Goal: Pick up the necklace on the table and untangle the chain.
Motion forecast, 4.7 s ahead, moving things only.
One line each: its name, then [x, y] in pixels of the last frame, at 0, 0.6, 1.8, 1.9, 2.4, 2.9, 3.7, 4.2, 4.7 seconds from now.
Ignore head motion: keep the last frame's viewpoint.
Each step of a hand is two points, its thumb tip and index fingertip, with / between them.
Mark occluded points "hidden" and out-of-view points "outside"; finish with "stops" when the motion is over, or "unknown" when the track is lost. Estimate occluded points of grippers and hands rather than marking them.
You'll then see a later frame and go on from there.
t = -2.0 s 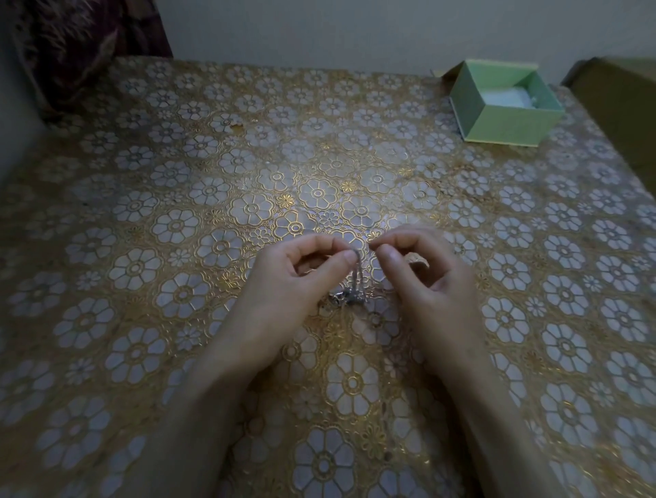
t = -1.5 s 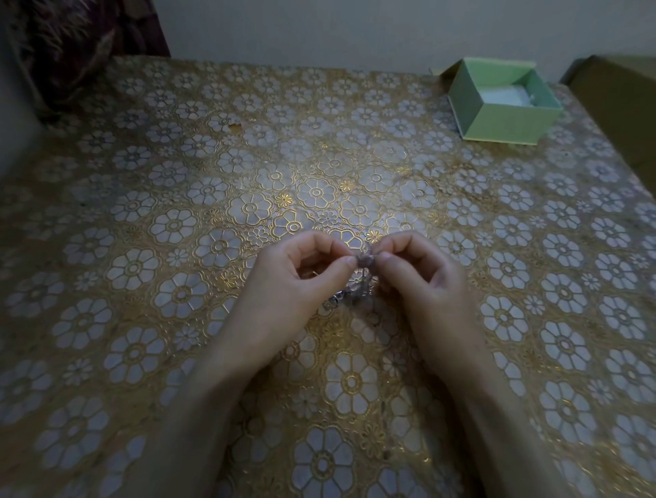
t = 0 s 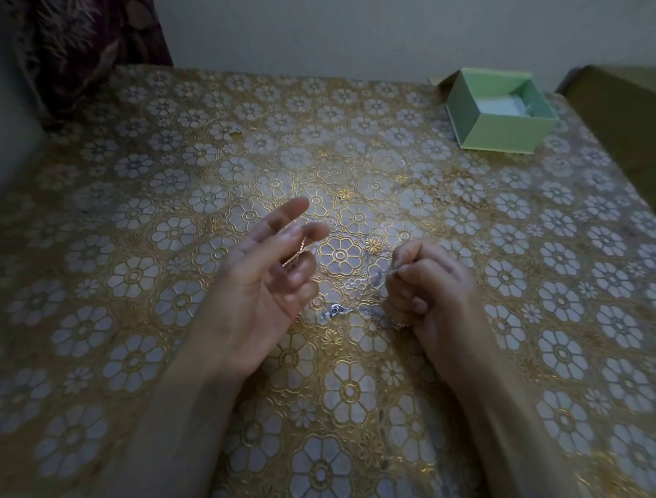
silver chain necklace: [359, 285] [352, 274] [348, 277] [349, 282] [356, 278] [362, 275] [377, 277] [379, 270] [366, 273]
left hand: [305, 234]/[318, 201] [281, 224]/[287, 176] [350, 275]/[341, 281] [350, 273]/[341, 275] [346, 268]/[340, 283] [354, 267]/[341, 273] [355, 264]/[353, 282] [350, 268]/[355, 280] [332, 259]/[340, 272]
right hand: [398, 280]/[400, 275] [358, 271]/[357, 280] [351, 273]/[346, 279] [352, 269]/[350, 279] [370, 271]/[367, 279] [383, 257]/[374, 269] [400, 245]/[391, 256] [397, 243]/[392, 256] [385, 251]/[375, 266]

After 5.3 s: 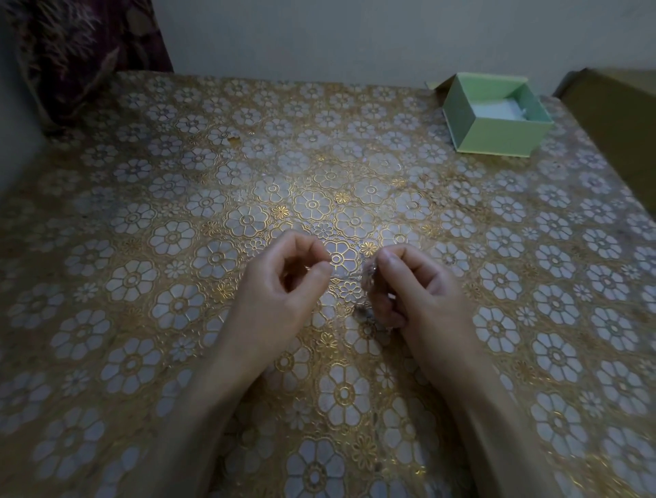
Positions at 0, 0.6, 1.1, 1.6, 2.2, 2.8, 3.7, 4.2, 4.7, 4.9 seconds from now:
silver chain necklace: [367, 279] [359, 285] [347, 285] [347, 285] [346, 278] [332, 281] [333, 277] [340, 279] [338, 279] [343, 279]
left hand: [338, 262]/[337, 267] [358, 268]/[352, 278] [344, 260]/[336, 266] [306, 244]/[311, 235] [312, 254]/[319, 212] [322, 247]/[321, 210] [310, 249]/[318, 210] [320, 254]/[329, 217] [316, 255]/[314, 196] [337, 263]/[321, 202]
right hand: [376, 254]/[368, 278] [362, 255]/[363, 285] [338, 282]/[347, 281] [352, 272]/[357, 283] [373, 260]/[367, 268] [337, 284]/[337, 276] [327, 284]/[331, 291] [343, 289]/[349, 288] [331, 288]/[344, 297] [347, 282]/[353, 285]

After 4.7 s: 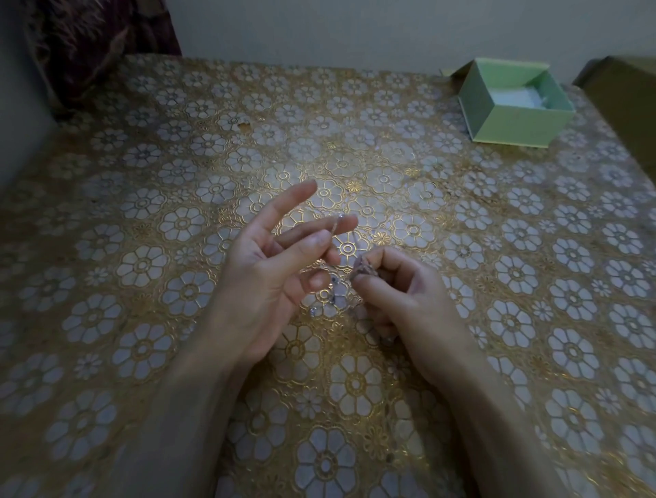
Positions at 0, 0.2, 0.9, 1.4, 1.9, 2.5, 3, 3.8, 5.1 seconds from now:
silver chain necklace: [352, 268] [357, 268] [367, 271] [354, 274] [354, 269] [361, 272] [399, 258] [531, 316] [569, 352]
left hand: [330, 243]/[329, 182] [352, 251]/[336, 189] [362, 275]/[362, 244] [357, 271]/[354, 242] [364, 265]/[350, 232] [357, 269]/[344, 217] [356, 257]/[350, 218] [495, 288]/[486, 306] [559, 358]/[577, 337]
right hand: [344, 277]/[358, 287] [361, 272]/[367, 274] [361, 263]/[374, 274] [351, 269]/[362, 271] [352, 263]/[364, 275] [367, 255]/[385, 264] [413, 252]/[417, 254] [552, 318]/[561, 334] [573, 356]/[556, 338]

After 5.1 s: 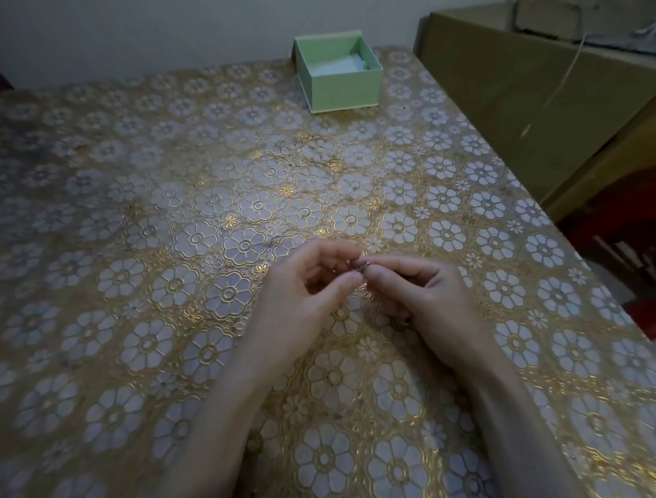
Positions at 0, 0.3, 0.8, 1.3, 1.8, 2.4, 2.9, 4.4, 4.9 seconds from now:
silver chain necklace: [363, 269] [358, 269] [356, 272] [357, 284] [354, 286] [354, 288] [355, 286] [359, 282] [377, 281]
left hand: [363, 276]/[363, 255] [350, 273]/[356, 262] [348, 265]/[352, 273] [356, 274]/[356, 277] [354, 280]/[348, 286] [356, 281]/[354, 287] [354, 282]/[353, 287] [351, 269]/[346, 274] [361, 280]/[375, 270]
right hand: [365, 271]/[351, 261] [363, 272]/[358, 275] [361, 269]/[365, 274] [356, 277]/[359, 276] [349, 280]/[354, 278] [350, 282]/[354, 280] [351, 281]/[358, 282] [372, 268]/[364, 271] [389, 260]/[380, 256]

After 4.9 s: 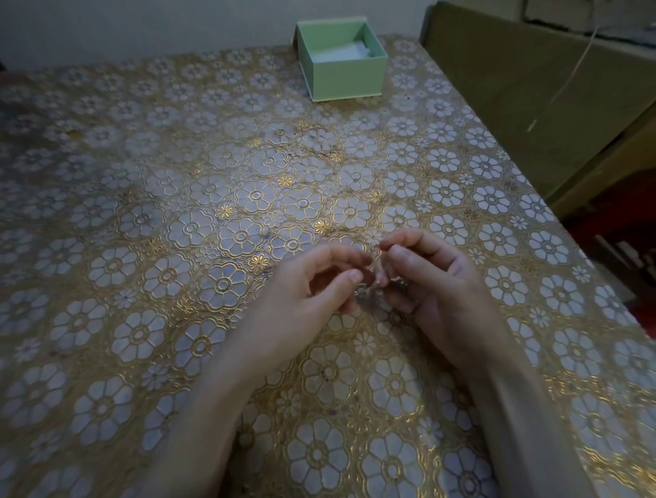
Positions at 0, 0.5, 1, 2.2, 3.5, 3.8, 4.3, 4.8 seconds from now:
silver chain necklace: [375, 275] [387, 281] [384, 282] [349, 299] [355, 291] stops
left hand: [359, 274]/[374, 264] [383, 287]/[385, 283] [366, 280]/[366, 286] [348, 271]/[329, 276] [350, 274]/[352, 278] [350, 279]/[346, 287] stops
right hand: [389, 253]/[379, 249] [420, 245]/[402, 225] [428, 230]/[404, 202] [370, 269]/[359, 264] [381, 251]/[364, 250] [358, 278]/[366, 275] [354, 272]/[359, 276] [353, 275]/[357, 277]

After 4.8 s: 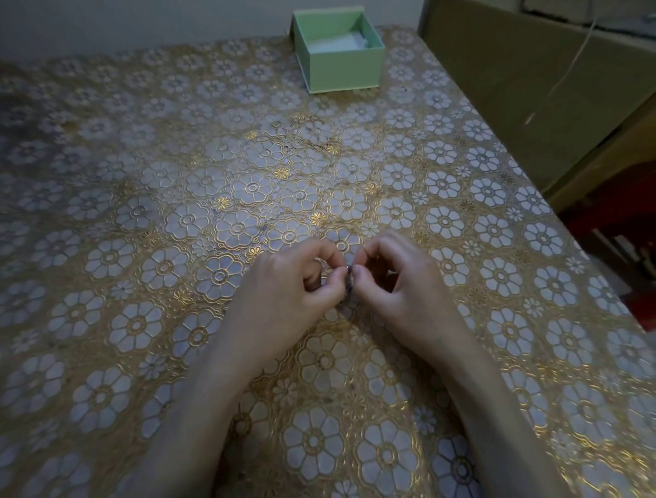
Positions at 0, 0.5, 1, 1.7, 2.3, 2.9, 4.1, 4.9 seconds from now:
silver chain necklace: [350, 278] [348, 279] [352, 277] [344, 280] [356, 274] [362, 266] [347, 272] [359, 270]
left hand: [344, 272]/[340, 277] [339, 281]/[332, 281] [346, 275]/[339, 278] [343, 269]/[343, 277] [359, 267]/[356, 267] [360, 258]/[357, 264] [347, 250]/[349, 259] [341, 254]/[345, 260]
right hand: [349, 265]/[353, 268] [353, 267]/[357, 273] [360, 265]/[360, 271] [347, 268]/[343, 266] [355, 258]/[359, 265] [365, 259]/[366, 266] [340, 276]/[352, 277] [366, 257]/[371, 259]

